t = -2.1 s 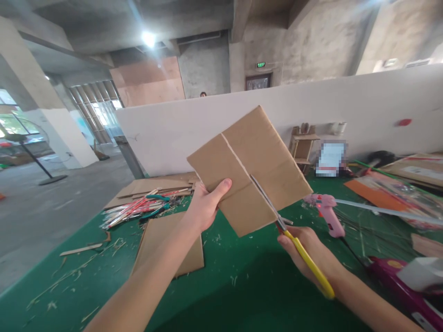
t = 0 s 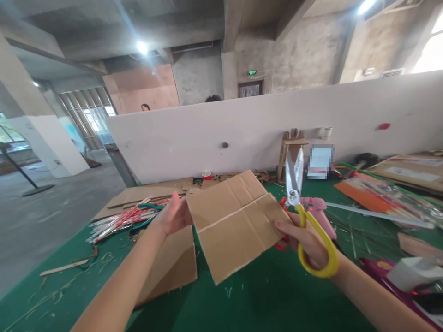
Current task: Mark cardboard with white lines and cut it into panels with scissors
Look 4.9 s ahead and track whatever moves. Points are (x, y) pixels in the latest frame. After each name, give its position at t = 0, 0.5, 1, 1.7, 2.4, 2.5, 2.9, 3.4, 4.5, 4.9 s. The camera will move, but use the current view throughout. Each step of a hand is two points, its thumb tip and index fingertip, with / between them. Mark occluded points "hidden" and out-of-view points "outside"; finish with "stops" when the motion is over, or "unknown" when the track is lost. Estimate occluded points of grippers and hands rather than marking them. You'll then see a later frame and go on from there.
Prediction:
creased brown cardboard with SF logo: (237, 224) (228, 185) (206, 159) (211, 162) (216, 164) (217, 166) (217, 168) (218, 168) (214, 163) (216, 160)
yellow and red handled scissors: (298, 210) (291, 215) (277, 217) (257, 219) (258, 221) (258, 221) (259, 220) (259, 222) stops
left hand: (179, 196)/(204, 197) (197, 198)/(199, 191) (204, 187)/(200, 178) (211, 189)/(206, 180) (212, 190)/(207, 180) (213, 191)/(207, 180) (212, 191)/(207, 183) (213, 193)/(209, 185) (213, 191)/(206, 179) (214, 191)/(207, 180)

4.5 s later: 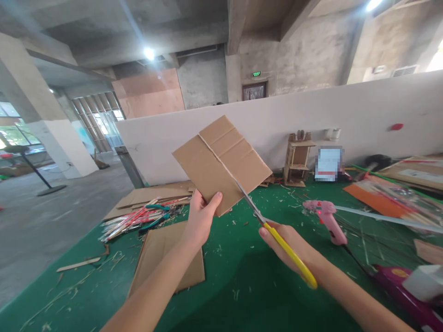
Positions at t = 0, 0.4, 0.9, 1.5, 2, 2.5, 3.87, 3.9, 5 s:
creased brown cardboard with SF logo: (222, 166) (223, 163) (228, 164) (236, 161) (231, 168) (239, 170) (241, 175) (241, 175) (244, 178)
yellow and red handled scissors: (266, 225) (268, 227) (270, 229) (275, 233) (274, 235) (277, 238) (276, 240) (276, 240) (280, 242)
left hand: (221, 193)/(214, 182) (222, 193)/(215, 182) (226, 197)/(220, 183) (233, 199)/(229, 184) (229, 194)/(224, 181) (235, 197)/(230, 180) (232, 194)/(225, 177) (232, 194)/(226, 177) (235, 197)/(227, 177)
right hand: (258, 228)/(271, 245) (259, 231)/(274, 248) (264, 236)/(277, 252) (267, 237)/(282, 255) (265, 244)/(271, 257) (265, 239)/(284, 256) (265, 251)/(271, 260) (265, 251)/(270, 259) (268, 244)/(283, 261)

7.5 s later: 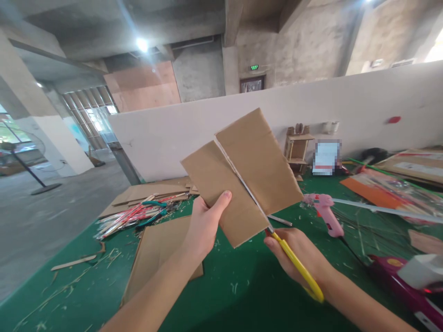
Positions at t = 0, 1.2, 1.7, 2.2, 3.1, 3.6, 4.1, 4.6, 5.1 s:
creased brown cardboard with SF logo: (241, 178) (206, 181) (224, 207) (233, 223) (254, 227) (261, 226) (266, 228) stops
yellow and red handled scissors: (273, 233) (275, 229) (288, 215) (280, 219) (307, 209) (311, 208) stops
left hand: (230, 191)/(230, 190) (200, 180)/(196, 174) (225, 196)/(220, 190) (235, 212)/(235, 204) (246, 211)/(255, 206) (243, 214)/(245, 212) (244, 220)/(251, 217) (249, 219)/(254, 218) (238, 204)/(236, 209)
right hand: (263, 234)/(278, 253) (265, 234)/(281, 253) (267, 231)/(261, 219) (264, 222)/(256, 226) (274, 211)/(272, 206) (277, 209)/(278, 206) (281, 208)/(282, 209) (279, 209)/(282, 211) (278, 210)/(282, 212)

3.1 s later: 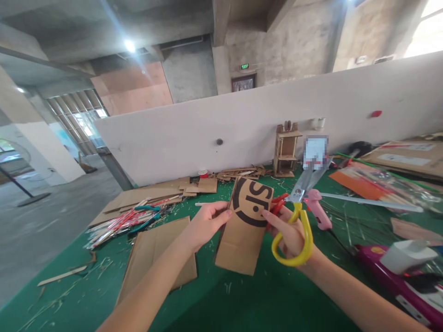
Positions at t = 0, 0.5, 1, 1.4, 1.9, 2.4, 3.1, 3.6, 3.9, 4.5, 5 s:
creased brown cardboard with SF logo: (244, 226) (251, 225) (256, 226) (255, 227) (257, 230) (250, 227) (223, 203) (231, 204) (237, 206) (239, 205) (243, 201)
yellow and red handled scissors: (294, 205) (299, 204) (300, 203) (300, 205) (300, 206) (298, 207) (276, 205) (272, 208) (268, 209) (264, 209) (286, 207)
left hand: (236, 210)/(245, 205) (233, 213)/(236, 212) (235, 220)/(241, 216) (239, 218)/(245, 217) (228, 204)/(228, 209) (241, 212)/(242, 202) (217, 200)/(217, 189) (224, 210)/(224, 196) (229, 213)/(228, 198) (235, 217)/(232, 202) (225, 218)/(232, 209)
right hand: (263, 209)/(262, 204) (266, 207)/(268, 204) (271, 206)/(272, 206) (269, 207)/(272, 208) (268, 208)/(272, 209) (263, 210)/(264, 209) (261, 212)/(257, 212) (256, 214)/(256, 216) (251, 219)/(255, 217) (249, 217)/(252, 215) (256, 215)/(254, 209)

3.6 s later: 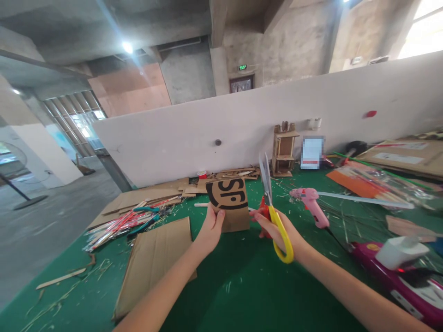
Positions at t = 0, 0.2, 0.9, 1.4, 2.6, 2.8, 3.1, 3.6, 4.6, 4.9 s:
creased brown cardboard with SF logo: (230, 204) (236, 206) (237, 205) (242, 201) (238, 196) (238, 197) (236, 197) (209, 197) (189, 187) (189, 188)
yellow and red handled scissors: (270, 207) (266, 209) (262, 209) (283, 206) (287, 201) (286, 201) (286, 202) (275, 208) (250, 222) (252, 224)
left hand: (223, 210)/(223, 197) (228, 213)/(227, 198) (234, 216)/(231, 202) (224, 218)/(231, 208) (204, 191)/(205, 182) (205, 193)/(205, 185) (205, 193)/(205, 185) (217, 199)/(219, 195) (202, 186)/(201, 178) (203, 186)/(202, 178)
right hand: (255, 213)/(254, 216) (249, 218)/(254, 216) (248, 217)/(251, 214) (255, 215)/(252, 209) (263, 207)/(261, 202) unknown

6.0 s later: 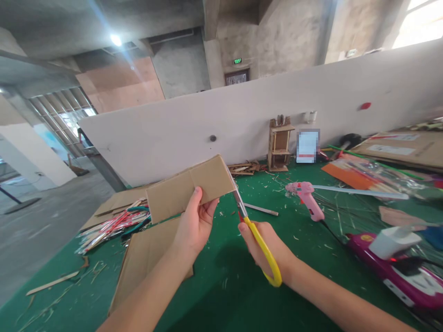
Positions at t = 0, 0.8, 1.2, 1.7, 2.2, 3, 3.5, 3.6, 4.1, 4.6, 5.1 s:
creased brown cardboard with SF logo: (192, 189) (199, 191) (181, 187) (187, 189) (204, 196) (189, 182) (169, 175) (172, 177) (173, 177) stops
yellow and red handled scissors: (246, 218) (257, 207) (253, 190) (242, 165) (252, 192) (247, 201) (242, 208) stops
left hand: (200, 189)/(201, 183) (207, 193)/(209, 187) (191, 188)/(192, 184) (201, 193)/(197, 184) (211, 203)/(208, 190) (195, 186)/(188, 180) (175, 177)/(171, 174) (178, 178)/(172, 175) (181, 179)/(173, 175) stops
right hand: (239, 221)/(250, 244) (251, 207)/(258, 230) (244, 186)/(249, 209) (234, 163)/(240, 178) (234, 205)/(234, 202) (236, 208)/(242, 215) (236, 216)/(250, 224) stops

